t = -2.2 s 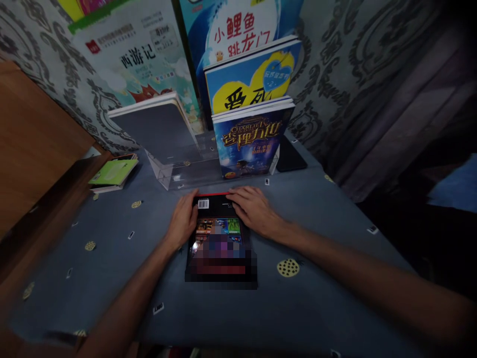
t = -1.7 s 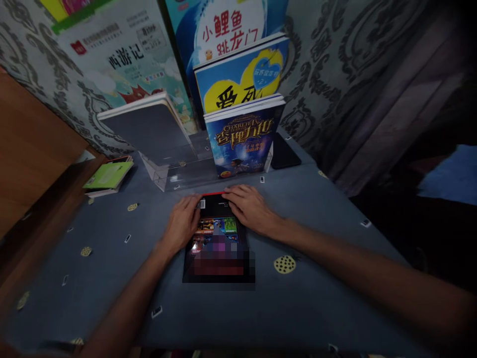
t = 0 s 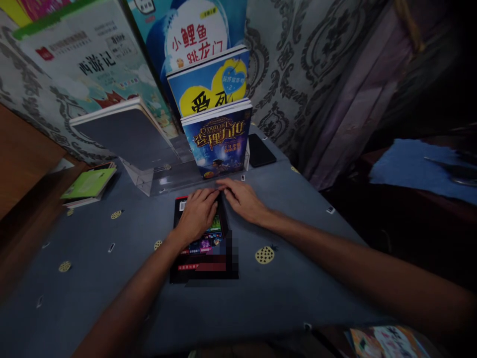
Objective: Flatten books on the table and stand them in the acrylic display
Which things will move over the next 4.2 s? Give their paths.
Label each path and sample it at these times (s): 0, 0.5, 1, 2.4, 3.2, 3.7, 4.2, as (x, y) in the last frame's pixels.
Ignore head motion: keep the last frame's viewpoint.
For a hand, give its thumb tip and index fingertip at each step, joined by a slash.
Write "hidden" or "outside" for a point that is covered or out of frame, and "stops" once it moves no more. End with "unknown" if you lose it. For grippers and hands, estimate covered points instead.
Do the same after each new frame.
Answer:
black paperback with red top edge: (200, 235) (200, 233) (202, 233) (192, 220) (190, 221) (190, 221) (176, 231)
left hand: (216, 203)/(222, 192) (219, 215)/(227, 206) (242, 287)/(240, 247) (219, 258)/(218, 233) (178, 279)/(183, 260) (212, 274)/(221, 251) (200, 266)/(195, 275)
right hand: (225, 190)/(212, 184) (225, 193)/(213, 188) (224, 194)/(211, 189) (221, 209)/(207, 206) (220, 257)/(211, 251) (224, 244)/(209, 242) (211, 201)/(201, 194)

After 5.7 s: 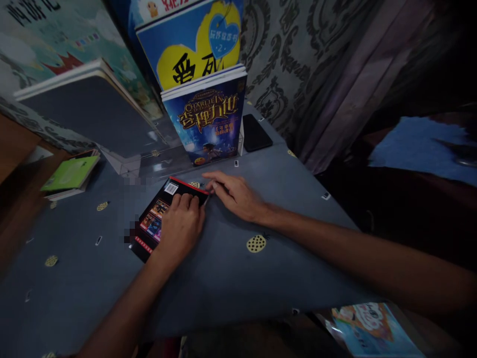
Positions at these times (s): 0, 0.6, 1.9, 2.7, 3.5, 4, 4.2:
black paperback with red top edge: (165, 221) (167, 223) (169, 212) (168, 211) (167, 212) (173, 211) (173, 211)
left hand: (202, 205)/(199, 204) (163, 211)/(160, 201) (189, 246)/(192, 218) (189, 244)/(192, 226) (184, 233)/(190, 226) (192, 230)/(200, 214) (181, 215)/(180, 199)
right hand: (213, 184)/(198, 179) (200, 198)/(187, 191) (198, 232)/(182, 230) (199, 228)/(184, 230) (192, 231)/(184, 234) (188, 187)/(181, 183) (188, 188)/(181, 183)

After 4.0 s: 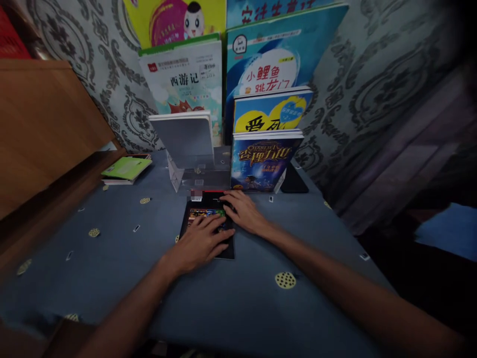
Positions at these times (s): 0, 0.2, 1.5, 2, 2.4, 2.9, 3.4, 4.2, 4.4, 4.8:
black paperback with red top edge: (208, 222) (207, 222) (195, 224) (186, 225) (186, 226) (186, 227) (179, 226) stops
left hand: (225, 244)/(234, 232) (215, 227)/(216, 213) (188, 206)/(188, 199) (193, 209)/(185, 202) (194, 210)/(187, 200) (195, 212)/(193, 201) (207, 227)/(207, 209) (208, 226)/(213, 214) (183, 220)/(182, 210) (171, 229)/(168, 217)
right hand: (224, 205)/(218, 200) (224, 205)/(217, 199) (221, 215)/(212, 211) (218, 224)/(207, 221) (219, 216)/(211, 193) (222, 213)/(213, 190) (224, 211)/(214, 194) (223, 215)/(211, 208) (221, 218)/(209, 212) (217, 220)/(207, 207)

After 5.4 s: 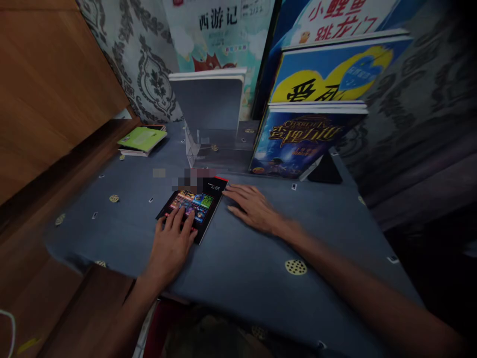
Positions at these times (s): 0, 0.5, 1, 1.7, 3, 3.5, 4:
black paperback with red top edge: (193, 205) (195, 205) (193, 208) (193, 191) (207, 91) (211, 64) (207, 90)
left hand: (192, 229)/(193, 213) (184, 199)/(183, 187) (184, 193)/(183, 191) (179, 178)/(180, 175) (186, 83)/(186, 82) (185, 64)/(187, 66) (184, 92)/(184, 94)
right hand: (227, 208)/(219, 195) (209, 225)/(203, 216) (213, 222)/(207, 216) (208, 195)/(208, 193) (229, 100)/(226, 98) (239, 81)/(234, 78) (235, 99)/(234, 88)

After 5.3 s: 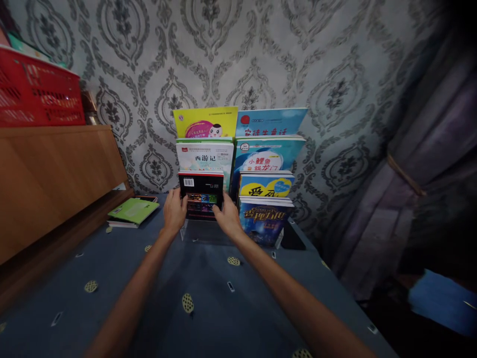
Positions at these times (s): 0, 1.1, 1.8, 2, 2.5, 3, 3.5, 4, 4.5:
thin light green book: (133, 210) (133, 210) (133, 210) (133, 210) (133, 210) (133, 210) (133, 210) (135, 209) (136, 227)
left hand: (185, 195)/(185, 191) (185, 196)/(186, 190) (186, 199)/(183, 190) (186, 200)/(184, 190) (186, 200)/(184, 192) (186, 201)/(183, 191) (160, 210)/(159, 203) (137, 222)/(137, 215) (141, 240)/(140, 233)
right hand: (214, 205)/(216, 189) (215, 205)/(218, 188) (216, 208)/(220, 188) (217, 209)/(221, 189) (218, 210)/(220, 191) (217, 211)/(220, 193) (208, 245)/(211, 222) (201, 266)/(193, 250) (205, 275)/(196, 259)

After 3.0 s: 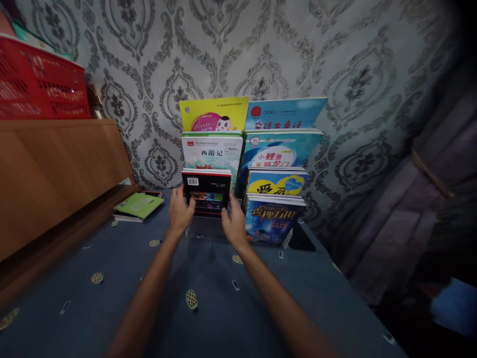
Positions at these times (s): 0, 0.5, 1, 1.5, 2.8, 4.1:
thin light green book: (139, 205) (139, 205) (140, 204) (140, 222) (147, 330) (205, 319)
left hand: (191, 196)/(188, 186) (165, 205)/(164, 198) (142, 216)/(142, 210) (146, 235)/(145, 227) (155, 294)/(158, 279) (184, 294)/(185, 282)
right hand: (223, 208)/(227, 190) (213, 243)/(216, 219) (205, 263)/(198, 246) (209, 272)/(201, 256) (233, 288)/(222, 276) (230, 310)/(221, 302)

